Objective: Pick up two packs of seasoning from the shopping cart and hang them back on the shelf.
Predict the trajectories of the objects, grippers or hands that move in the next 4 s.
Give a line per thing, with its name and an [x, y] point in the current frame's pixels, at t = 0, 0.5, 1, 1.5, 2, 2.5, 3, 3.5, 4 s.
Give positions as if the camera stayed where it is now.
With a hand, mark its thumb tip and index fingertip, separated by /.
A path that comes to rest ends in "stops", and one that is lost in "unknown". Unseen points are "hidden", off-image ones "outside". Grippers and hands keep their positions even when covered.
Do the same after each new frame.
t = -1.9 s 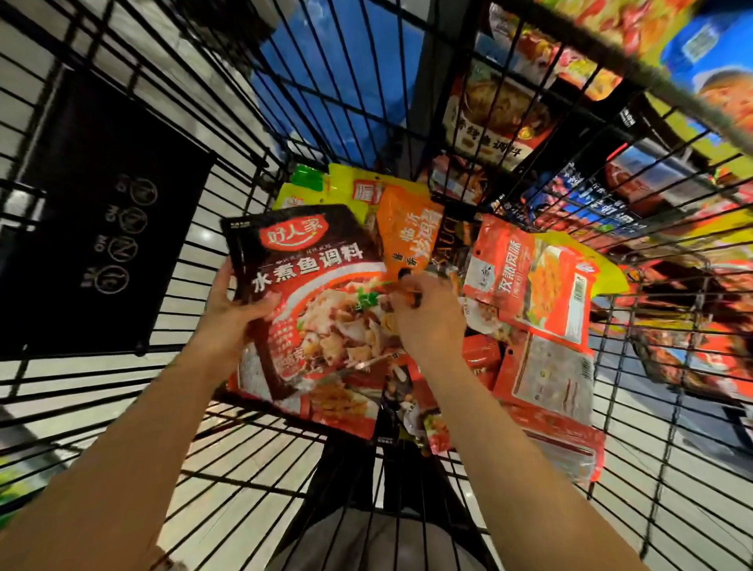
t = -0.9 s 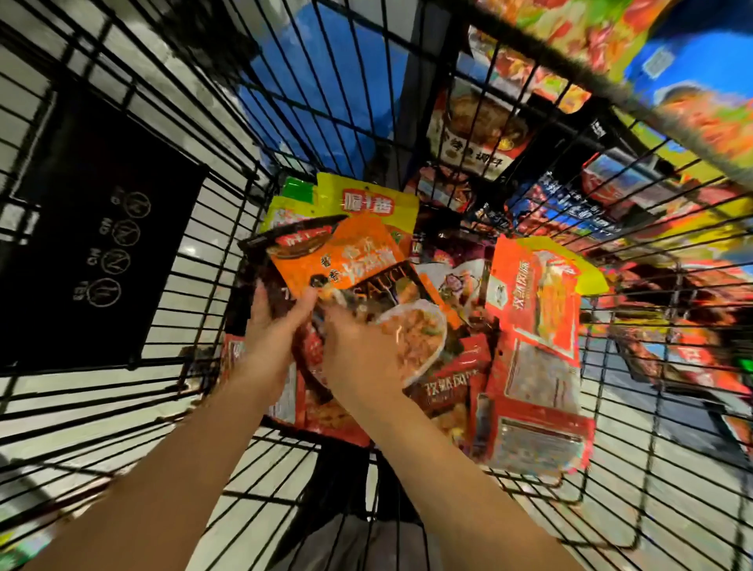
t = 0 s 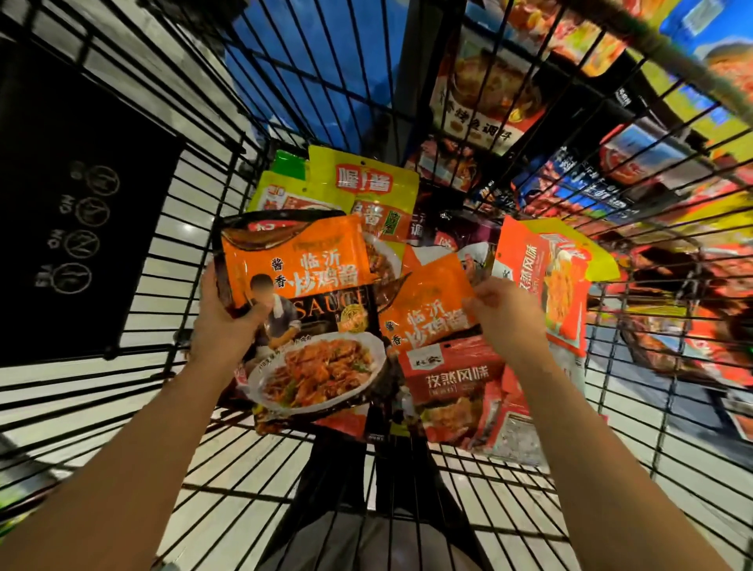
dark red boiled-fish seasoning pouch: [277, 220] [339, 188] [311, 201] [311, 215] [248, 197] hidden hidden hidden hidden
orange chicken sauce pouch: [306, 316] [363, 299] [323, 264] [344, 254] [306, 240] hidden hidden hidden hidden
orange chicken sauce pouch: [429, 308] [532, 244] [405, 284] [411, 288] [467, 341] hidden hidden hidden hidden
left hand: [282, 299]/[227, 256] [338, 292]/[298, 233] [335, 295]/[310, 271] [367, 294]/[332, 243] [354, 327]/[297, 235] unknown
right hand: [468, 299]/[469, 295] [627, 237]/[625, 239] [436, 277]/[453, 258] [414, 321]/[459, 272] [517, 390]/[603, 306] unknown

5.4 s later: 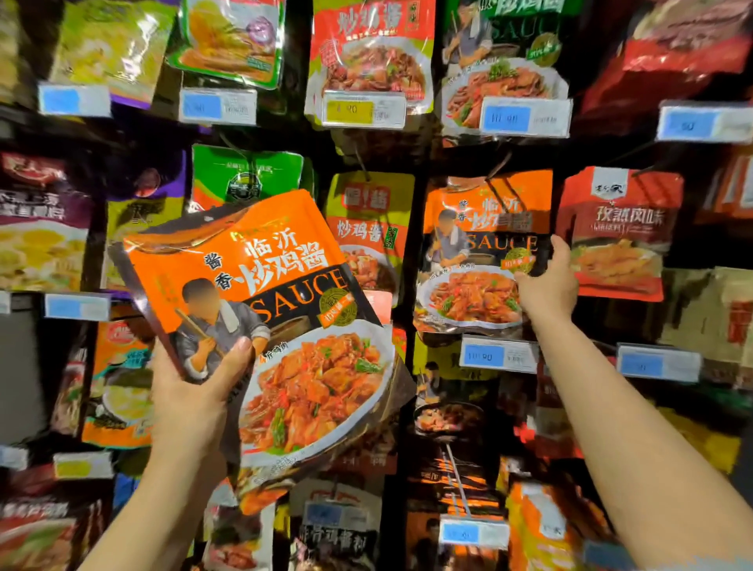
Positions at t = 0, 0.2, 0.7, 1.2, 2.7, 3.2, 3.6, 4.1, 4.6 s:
dark red boiled-fish seasoning pouch: [132, 277] [189, 276] [332, 305] [316, 318] [286, 349] [202, 373] outside outside [32, 411]
orange chicken sauce pouch: [268, 330] [311, 329] [462, 328] [508, 254] [478, 250] [375, 254] hidden hidden hidden
left hand: [255, 338]/[202, 297] [293, 337]/[246, 289] [351, 325]/[344, 301] [270, 329]/[265, 313] [240, 347]/[237, 334] [90, 378]/[91, 356] outside outside outside
right hand: [523, 270]/[558, 235] [475, 277]/[506, 232] [506, 351]/[539, 299] [550, 292]/[590, 251] [515, 276]/[549, 250] [198, 379]/[243, 321] outside outside outside

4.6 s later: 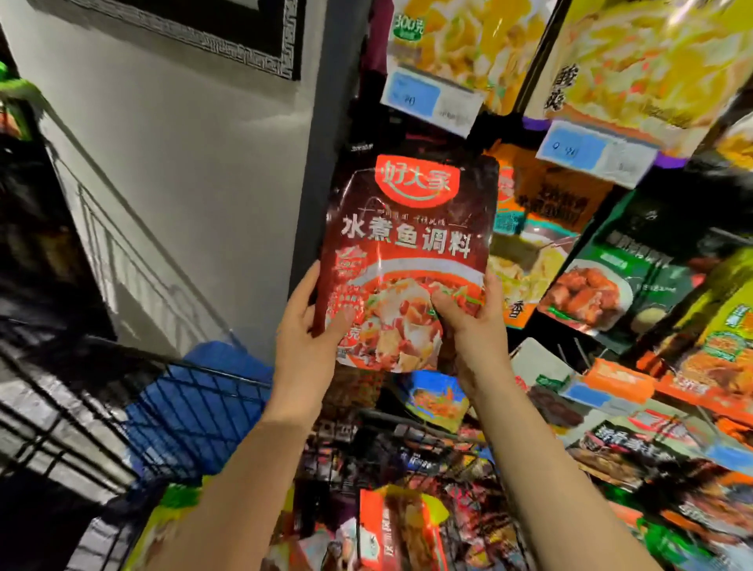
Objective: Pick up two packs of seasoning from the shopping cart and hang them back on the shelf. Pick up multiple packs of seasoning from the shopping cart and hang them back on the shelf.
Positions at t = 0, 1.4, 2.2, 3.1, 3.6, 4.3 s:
dark red boiled-fish seasoning pouch: [406, 259] [407, 208] [391, 272] hidden hidden hidden
red cumin seasoning packet: hidden hidden outside outside outside [273, 548]
left hand: [351, 304]/[321, 260] [346, 267]/[303, 230] outside outside outside outside
right hand: [427, 287]/[456, 258] [424, 227]/[458, 212] outside outside outside/[295, 556] [352, 551]/[340, 568]

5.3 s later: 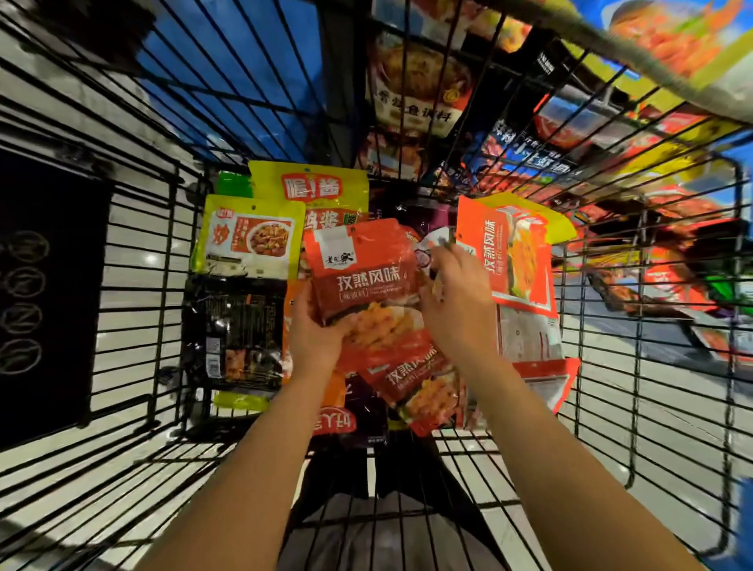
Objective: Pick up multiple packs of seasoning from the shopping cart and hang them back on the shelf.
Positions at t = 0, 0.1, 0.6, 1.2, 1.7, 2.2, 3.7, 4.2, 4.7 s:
red cumin seasoning packet: [365, 294] [368, 296] [345, 298] hidden hidden hidden hidden hidden hidden
red cumin seasoning packet: [506, 255] [506, 255] [455, 259] [372, 294] [361, 291] [347, 307] hidden hidden hidden
red cumin seasoning packet: hidden hidden [518, 262] [512, 264] [489, 276] [387, 257] [333, 299] [313, 276] hidden
red cumin seasoning packet: [527, 336] [527, 336] [527, 336] [527, 336] [527, 336] [527, 336] [421, 312] [383, 291] [367, 285]
red cumin seasoning packet: [541, 386] [541, 386] [541, 386] [541, 386] [541, 386] [541, 386] [541, 386] [541, 386] [523, 394]
left hand: [358, 313]/[316, 280] [356, 316]/[323, 287] [320, 317]/[306, 297] [350, 292]/[310, 272] [339, 282]/[296, 260] [283, 265]/[311, 259] [319, 306]/[318, 291] [359, 300]/[306, 283] [352, 306]/[310, 280]
right hand: [428, 288]/[436, 246] [443, 278]/[473, 236] [452, 282]/[442, 271] [446, 274]/[472, 244] [505, 280]/[502, 272] [424, 207]/[420, 207] [447, 284]/[431, 261] [455, 308]/[455, 276] [505, 348]/[505, 340]

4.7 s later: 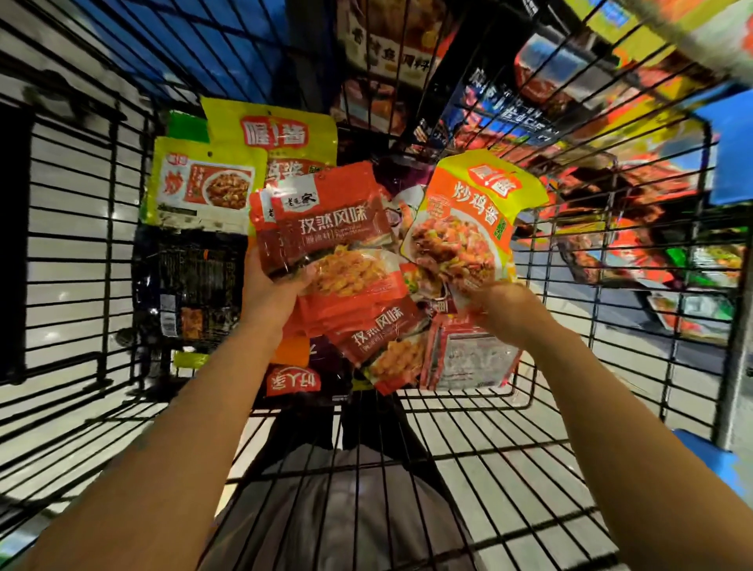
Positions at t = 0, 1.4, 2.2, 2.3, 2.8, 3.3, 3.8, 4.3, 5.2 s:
red cumin seasoning packet: [329, 241] [340, 290] hidden hidden hidden hidden hidden hidden hidden
red cumin seasoning packet: [476, 351] [326, 210] [312, 255] [304, 256] [308, 263] [308, 263] [255, 222] hidden hidden
red cumin seasoning packet: [386, 341] [386, 341] [386, 341] [386, 341] [383, 345] [460, 319] [326, 255] [347, 251] hidden
left hand: [314, 264]/[271, 235] [307, 246]/[259, 232] [316, 244]/[265, 242] [316, 252]/[272, 244] [311, 262]/[275, 246] [303, 268]/[273, 248] [271, 230]/[283, 253] [344, 275]/[300, 239] unknown
right hand: [469, 311]/[470, 303] [368, 222]/[389, 168] [327, 274]/[390, 248] [333, 285]/[373, 256] [409, 328]/[419, 299] [471, 300]/[454, 293] [340, 268]/[368, 224] [354, 284]/[385, 228] outside

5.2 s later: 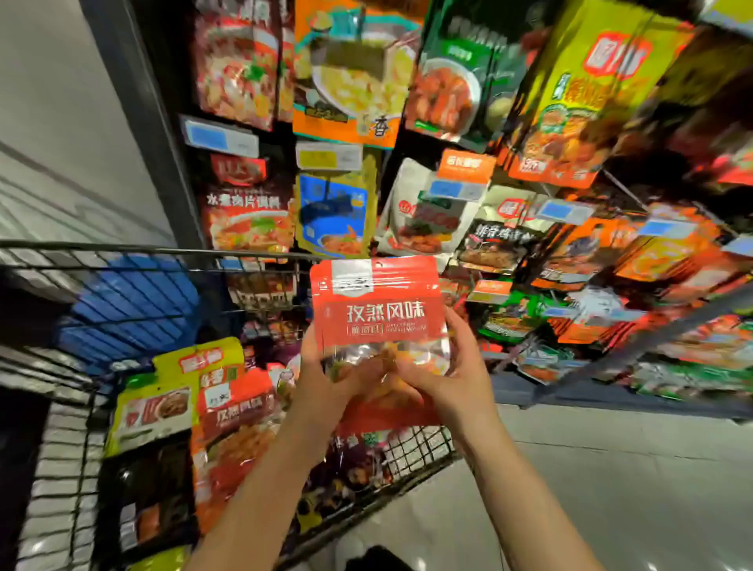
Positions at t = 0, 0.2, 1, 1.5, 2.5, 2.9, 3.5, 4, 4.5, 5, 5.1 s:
red cumin seasoning packet: hidden [429, 265] outside outside outside outside outside outside outside outside outside
red cumin seasoning packet: [380, 336] [552, 321] outside outside outside outside outside hidden hidden hidden hidden
left hand: [393, 361]/[342, 312] [461, 334]/[444, 288] outside outside outside outside outside outside outside outside outside
right hand: [403, 368]/[429, 311] [502, 343]/[562, 292] outside outside outside outside outside outside outside outside outside

